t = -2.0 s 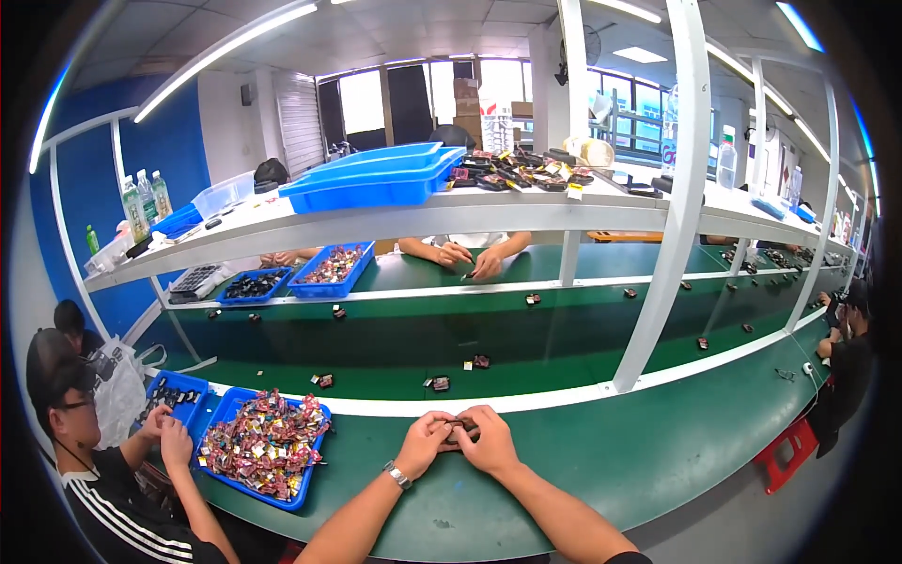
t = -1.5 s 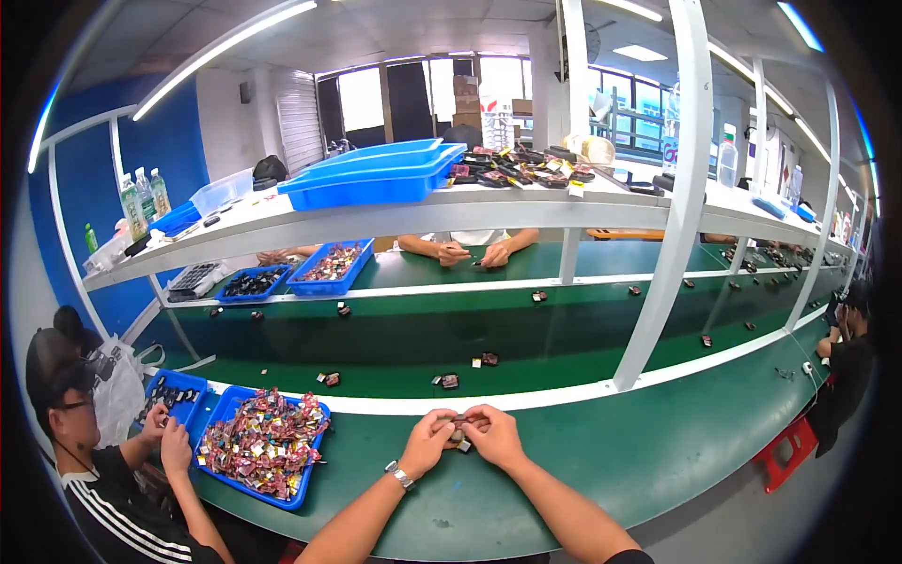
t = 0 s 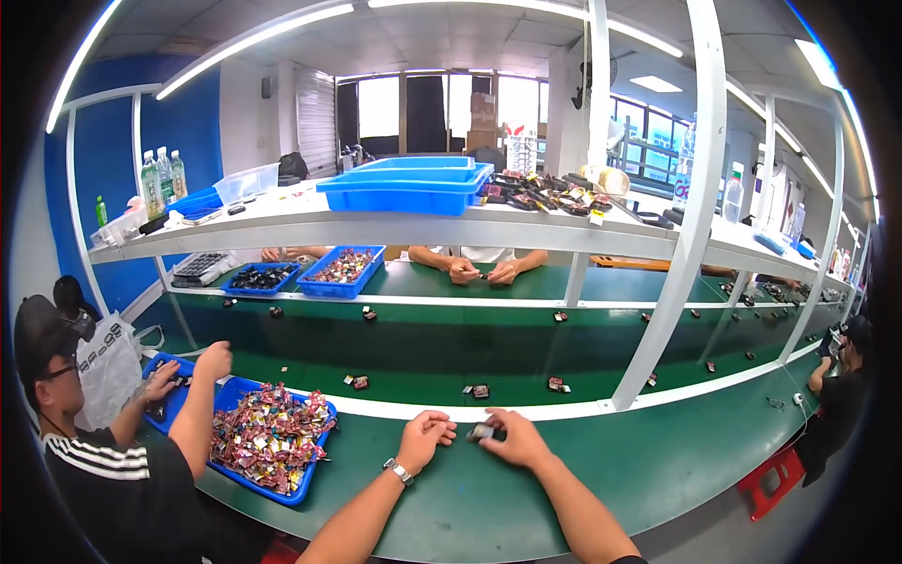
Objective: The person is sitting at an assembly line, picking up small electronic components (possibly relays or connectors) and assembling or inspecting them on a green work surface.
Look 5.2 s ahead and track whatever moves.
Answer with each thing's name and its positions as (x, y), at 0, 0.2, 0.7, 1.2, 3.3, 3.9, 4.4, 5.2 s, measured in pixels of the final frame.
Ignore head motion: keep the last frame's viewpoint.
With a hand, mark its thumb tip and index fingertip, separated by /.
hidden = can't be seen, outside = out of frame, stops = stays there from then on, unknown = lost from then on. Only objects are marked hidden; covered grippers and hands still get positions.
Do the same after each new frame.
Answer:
small black electronic module with wired connector: (485, 431) (460, 473) stops
small black electronic module with wired connector: (479, 391) (479, 391) (475, 404) (452, 431) (472, 431) (476, 432) (476, 426) (482, 421)
right hand: (484, 444)/(488, 412) (482, 445)/(480, 414) (480, 416)/(491, 389) (470, 440)/(465, 416) (462, 443)/(461, 436) (461, 443)/(456, 435) (457, 441)/(454, 432) (455, 441)/(450, 430)

